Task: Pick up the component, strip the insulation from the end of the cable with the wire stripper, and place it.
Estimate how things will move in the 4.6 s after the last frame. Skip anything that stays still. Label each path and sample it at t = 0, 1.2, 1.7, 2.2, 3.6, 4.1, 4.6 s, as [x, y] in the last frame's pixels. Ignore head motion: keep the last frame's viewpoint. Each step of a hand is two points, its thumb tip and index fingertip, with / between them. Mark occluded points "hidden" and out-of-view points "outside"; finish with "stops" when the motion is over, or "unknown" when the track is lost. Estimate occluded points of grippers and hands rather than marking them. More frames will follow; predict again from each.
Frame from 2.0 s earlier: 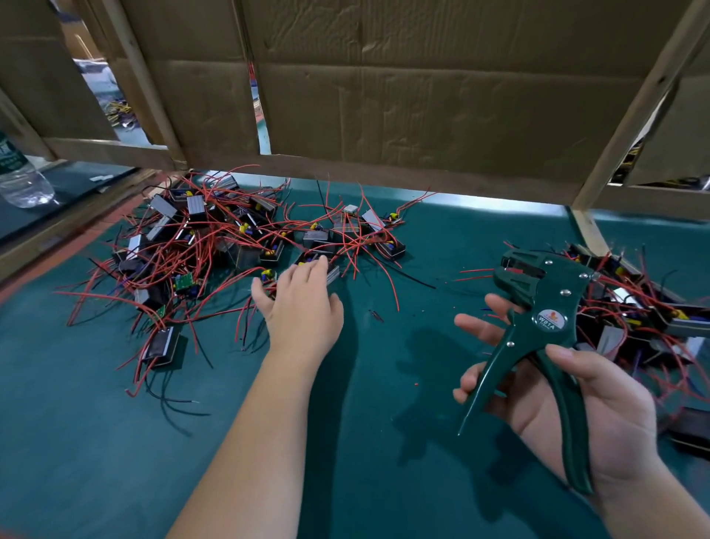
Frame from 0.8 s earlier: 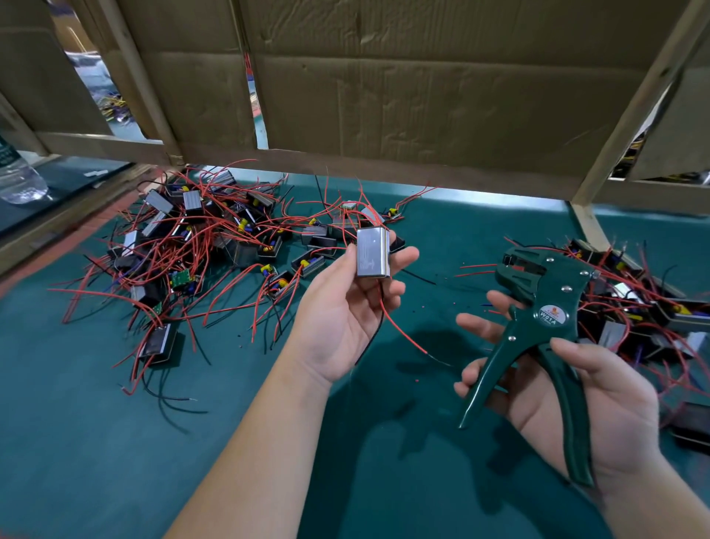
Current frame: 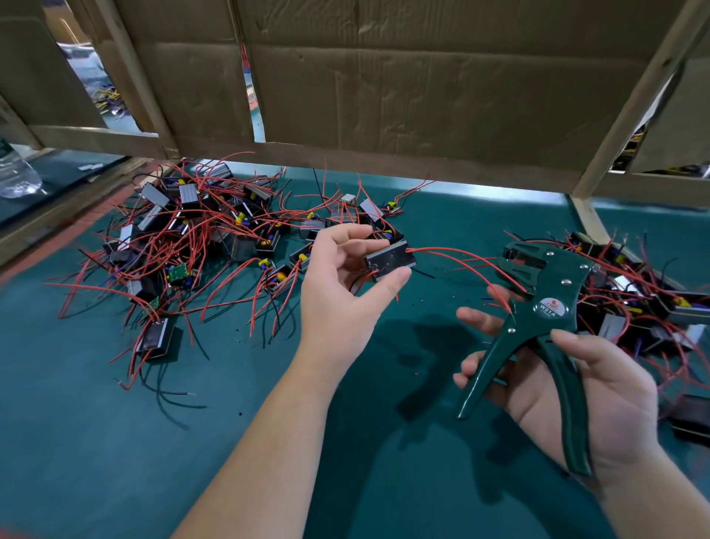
black wired module: [389, 259] [350, 251] [371, 270] [431, 328] [426, 327] [415, 309] hidden
left hand: [407, 272]/[370, 233] [360, 259]/[354, 260] [381, 265]/[365, 255] [414, 292]/[403, 269] [442, 295]/[455, 336] [421, 269]/[439, 297] unknown
right hand: [567, 349]/[474, 292] [561, 348]/[474, 291] [559, 346]/[473, 292] [552, 358]/[459, 304] [529, 317]/[450, 299] [581, 370]/[477, 319] unknown

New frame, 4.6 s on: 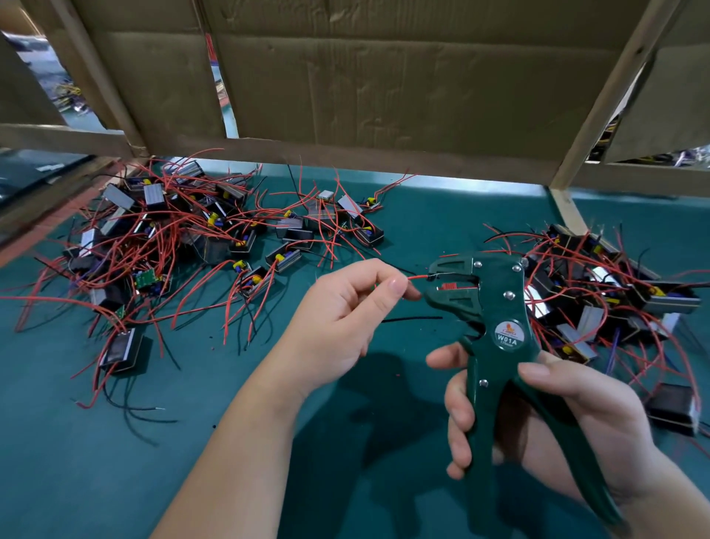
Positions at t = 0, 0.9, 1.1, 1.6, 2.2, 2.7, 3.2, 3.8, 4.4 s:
green wire stripper: hidden hidden hidden hidden hidden [494, 332] [538, 312] [482, 342] [480, 350]
black wired module: hidden hidden hidden hidden hidden [394, 324] [354, 298] [336, 343] [346, 301]

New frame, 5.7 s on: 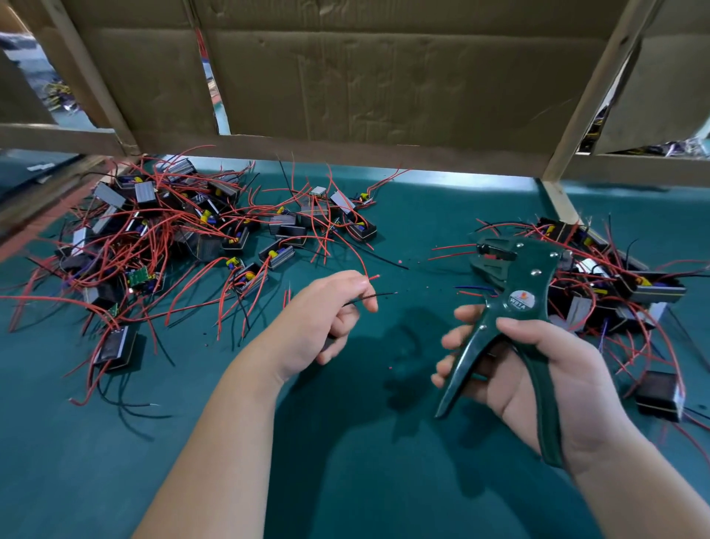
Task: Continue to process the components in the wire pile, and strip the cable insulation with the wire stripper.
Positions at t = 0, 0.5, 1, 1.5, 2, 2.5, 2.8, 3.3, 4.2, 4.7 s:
green wire stripper: [518, 304] [481, 316] [529, 295] [524, 290] [553, 282] [525, 293] [527, 297] [519, 297] [520, 299] [482, 298]
black wired module: [327, 345] [363, 362] [336, 346] [478, 271] [486, 275] stops
black wired module: [277, 256] [277, 256] [277, 256] [277, 256] [290, 259] [383, 240] [439, 297] [415, 314] [390, 338] [381, 339]
left hand: [359, 278]/[371, 308] [411, 294]/[401, 328] [349, 258]/[362, 294] [343, 234]/[365, 238] [275, 268]/[279, 260] [344, 268]/[369, 245] [389, 300]/[424, 292] [373, 297]/[409, 301] [422, 313]/[439, 315] [407, 296]/[411, 309]
right hand: [502, 333]/[453, 322] [453, 356]/[403, 299] [510, 331]/[464, 287] [472, 349]/[461, 294] [509, 325]/[497, 316] [497, 349]/[444, 283] [498, 341]/[457, 271] [483, 319]/[450, 289] [506, 326]/[461, 311] [477, 318]/[435, 312]

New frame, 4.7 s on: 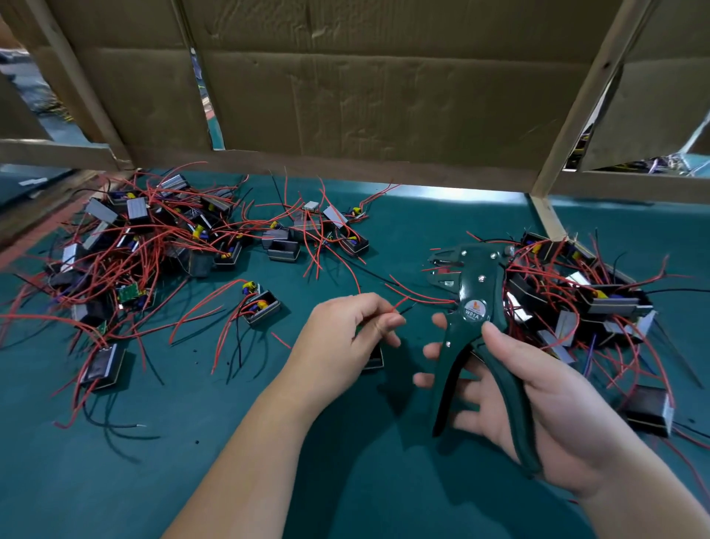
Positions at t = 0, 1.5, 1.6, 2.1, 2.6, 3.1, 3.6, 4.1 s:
green wire stripper: [472, 315] [448, 354] [447, 353] [446, 352] [490, 315] [434, 350] [435, 353] [452, 339]
black wired module: [373, 357] [347, 339] [346, 340] [337, 357] [360, 299] [365, 298] [351, 309] [371, 310]
left hand: [399, 311]/[402, 325] [374, 305]/[353, 333] [367, 303]/[349, 331] [368, 304]/[349, 330] [355, 297]/[365, 315] [364, 294]/[365, 314] [366, 304]/[361, 321] [370, 307]/[370, 319]
right hand: [467, 335]/[426, 328] [438, 376]/[398, 399] [435, 370]/[398, 397] [436, 358]/[400, 400] [477, 319]/[445, 353] [441, 386]/[385, 393] [428, 387]/[392, 401] [444, 339]/[419, 390]

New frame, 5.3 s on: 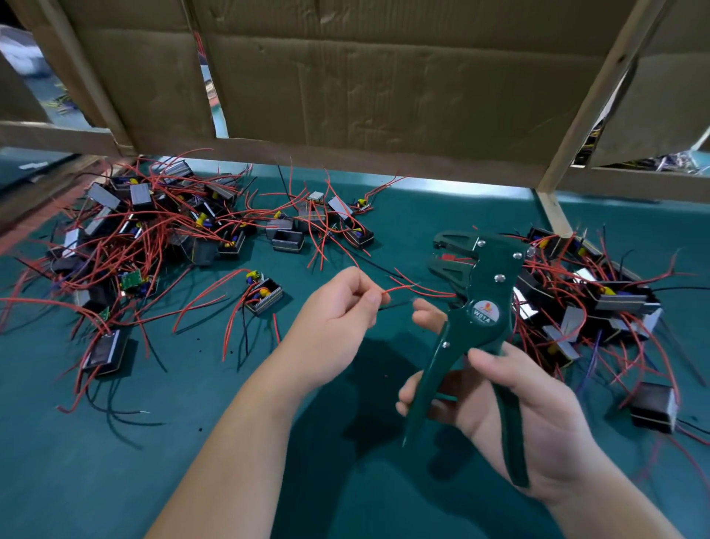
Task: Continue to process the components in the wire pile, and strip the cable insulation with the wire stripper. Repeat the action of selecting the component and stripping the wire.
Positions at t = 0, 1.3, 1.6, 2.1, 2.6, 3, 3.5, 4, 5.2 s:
green wire stripper: [479, 316] [588, 275] [543, 290] [529, 289] [517, 294] [509, 300] [524, 297] [518, 300] [514, 305]
black wired module: [379, 302] [541, 249] hidden hidden hidden hidden hidden hidden hidden
black wired module: [264, 296] [268, 290] [302, 290] [329, 292] [329, 292] [332, 288] [229, 247] [211, 268] [211, 268]
small wired circuit board: [254, 277] [254, 277] [299, 271] [305, 232] [307, 263] stops
left hand: [372, 288]/[380, 306] [268, 287]/[248, 259] [294, 284]/[290, 278] [267, 250]/[269, 238] [300, 289]/[315, 273] [313, 281]/[317, 264] [202, 248]/[200, 246] [274, 273]/[277, 293] [262, 279]/[213, 281]
right hand: [469, 367]/[404, 321] [560, 305]/[540, 288] [523, 327]/[484, 289] [519, 333]/[468, 291] [510, 339]/[463, 298] [503, 349]/[454, 304] [523, 345]/[469, 302] [518, 351]/[454, 307] [549, 385]/[449, 307]

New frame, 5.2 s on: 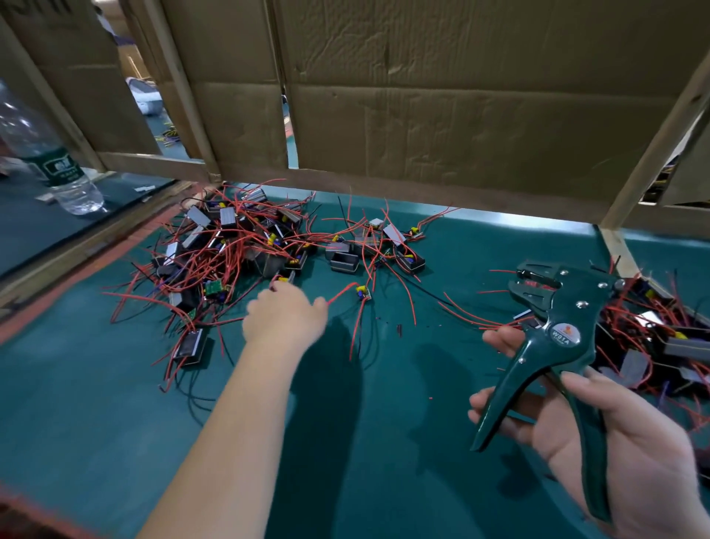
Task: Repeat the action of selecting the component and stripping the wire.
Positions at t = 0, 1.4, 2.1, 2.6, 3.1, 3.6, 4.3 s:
green wire stripper: [560, 338] [577, 334] [577, 336] [575, 335] [572, 337] [563, 338] [564, 338]
black wired module: hidden hidden hidden hidden [240, 235] [240, 235] [299, 157]
left hand: [319, 296]/[276, 294] [276, 115]/[311, 148] [280, 166]/[299, 197] [265, 232]/[258, 235] [214, 176]/[208, 192] [237, 248]/[229, 262] [211, 72]/[222, 102]
right hand: [589, 413]/[495, 336] [585, 340]/[507, 308] [547, 365]/[484, 352] [546, 359]/[489, 345] [550, 356]/[487, 337] [543, 354]/[484, 340] [541, 360]/[484, 347]

